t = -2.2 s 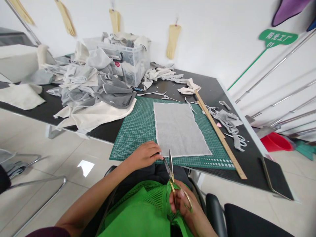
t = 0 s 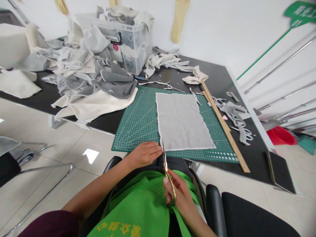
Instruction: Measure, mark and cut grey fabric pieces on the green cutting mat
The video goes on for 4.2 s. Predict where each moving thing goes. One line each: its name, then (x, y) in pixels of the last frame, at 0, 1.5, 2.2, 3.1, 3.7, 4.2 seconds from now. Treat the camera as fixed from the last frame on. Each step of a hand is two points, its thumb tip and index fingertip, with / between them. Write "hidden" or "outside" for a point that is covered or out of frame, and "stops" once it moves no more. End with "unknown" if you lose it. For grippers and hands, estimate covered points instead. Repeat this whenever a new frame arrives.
right hand: (165, 177)/(162, 168) (164, 177)/(159, 169) (166, 177)/(161, 167) (163, 170)/(160, 165) stops

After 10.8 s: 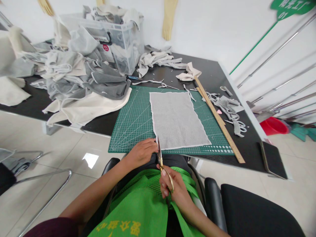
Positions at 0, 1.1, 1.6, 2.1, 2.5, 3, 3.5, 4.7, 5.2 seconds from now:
left hand: (153, 150)/(158, 153) (154, 151)/(159, 154) (154, 151)/(158, 154) (154, 151)/(158, 155) (155, 153)/(159, 153) (157, 152)/(160, 152) (153, 151)/(158, 153) (149, 155)/(155, 155) (149, 155)/(155, 155)

